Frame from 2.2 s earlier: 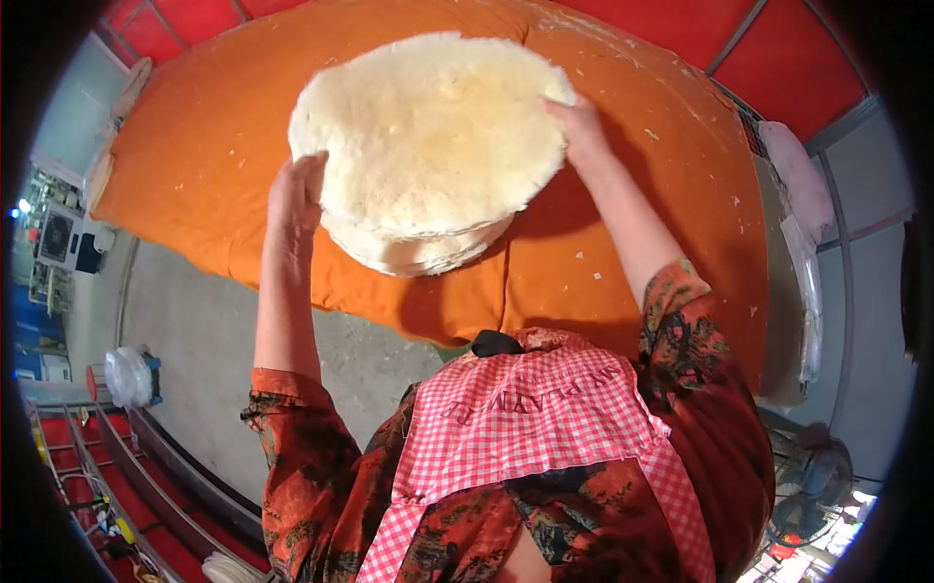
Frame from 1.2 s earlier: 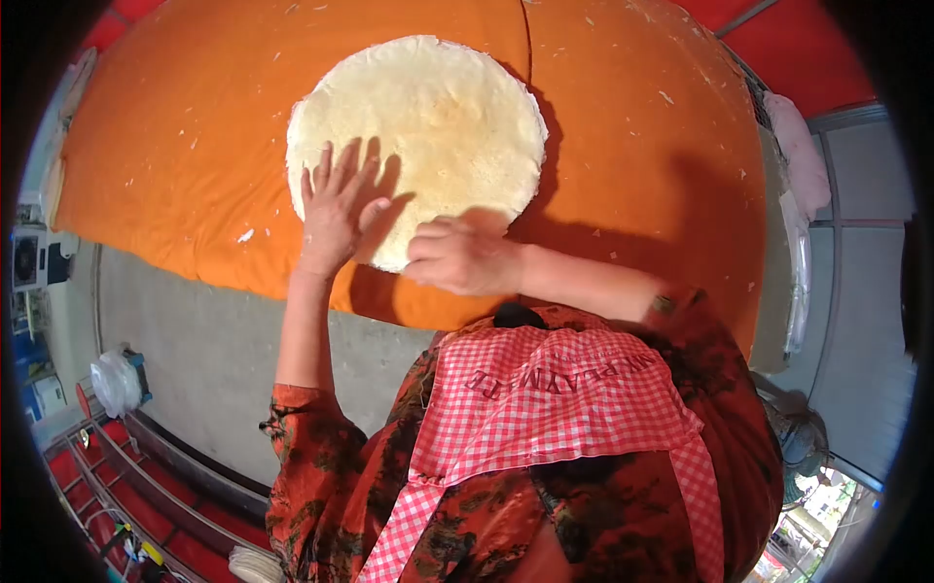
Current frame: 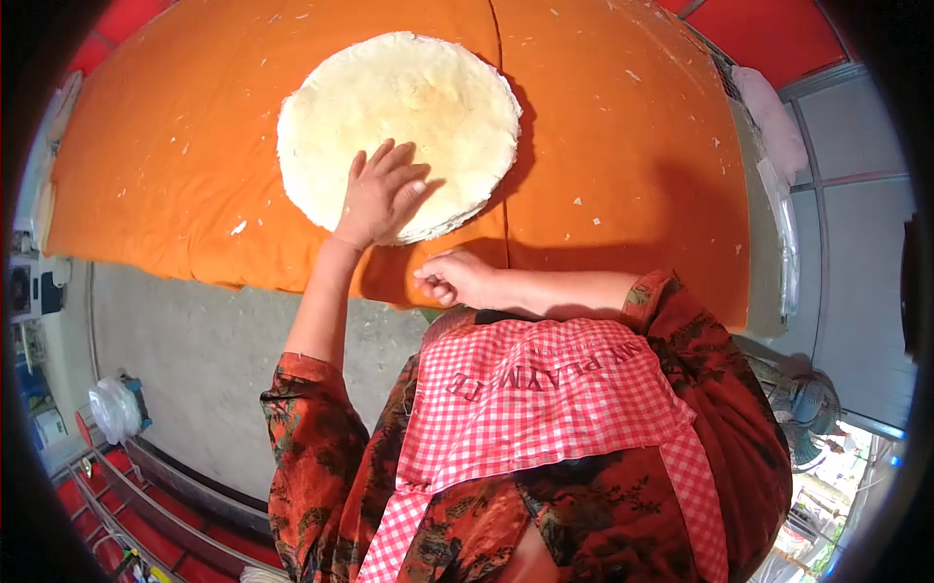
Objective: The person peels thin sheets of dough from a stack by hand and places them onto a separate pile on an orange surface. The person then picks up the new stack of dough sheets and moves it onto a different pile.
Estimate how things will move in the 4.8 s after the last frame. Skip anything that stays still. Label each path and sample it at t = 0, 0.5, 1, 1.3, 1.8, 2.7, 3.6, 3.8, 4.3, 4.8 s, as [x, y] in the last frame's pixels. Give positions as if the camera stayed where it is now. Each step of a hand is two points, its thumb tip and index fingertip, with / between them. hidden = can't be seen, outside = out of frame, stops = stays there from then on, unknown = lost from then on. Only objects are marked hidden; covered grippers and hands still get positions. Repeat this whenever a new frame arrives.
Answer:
stack of round dough sheets: [398, 136] [400, 134] [413, 123] [414, 120] [404, 129] [349, 122] [403, 129] stops
left hand: [422, 187]/[418, 163] [409, 194]/[405, 167] [496, 206]/[503, 165] [378, 136]/[351, 111] [331, 158]/[301, 141] [315, 126]/[290, 101] [333, 118]/[318, 90] [332, 117]/[318, 88] [285, 135]/[274, 126] [419, 203]/[372, 157]
right hand: [419, 266]/[418, 275] [403, 250]/[407, 260] [559, 125]/[554, 148] [517, 79]/[513, 98] [515, 89]/[515, 107] [348, 25]/[355, 25] [452, 136]/[486, 102] [450, 157]/[483, 128] [558, 236]/[564, 228] [485, 171]/[495, 130]

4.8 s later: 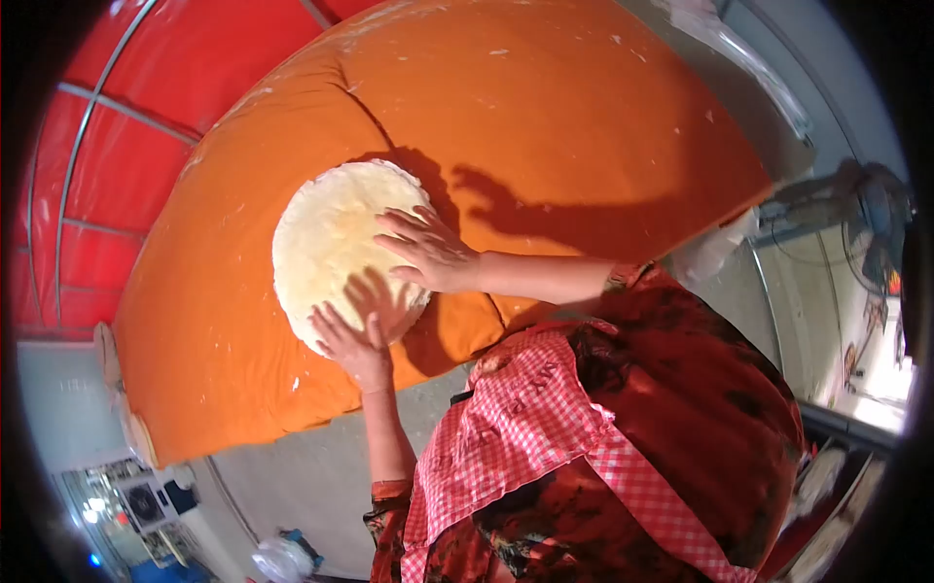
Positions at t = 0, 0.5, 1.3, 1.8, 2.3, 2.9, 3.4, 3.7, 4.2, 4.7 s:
left hand: [373, 313]/[324, 304] [421, 310]/[385, 287] [357, 374]/[369, 365] [359, 377]/[373, 370] [386, 342]/[393, 347] [389, 345]/[395, 347] [396, 361]/[407, 366] [324, 366]/[349, 342] [324, 332]/[327, 321] [325, 333]/[323, 325]
right hand: [394, 264]/[379, 231] [354, 212]/[347, 188] [411, 239]/[420, 238] [402, 240]/[409, 241] [405, 242]/[413, 240] [406, 243]/[412, 241] [403, 237]/[408, 236] [390, 230]/[400, 226] [412, 198]/[410, 212] [368, 153]/[370, 175]

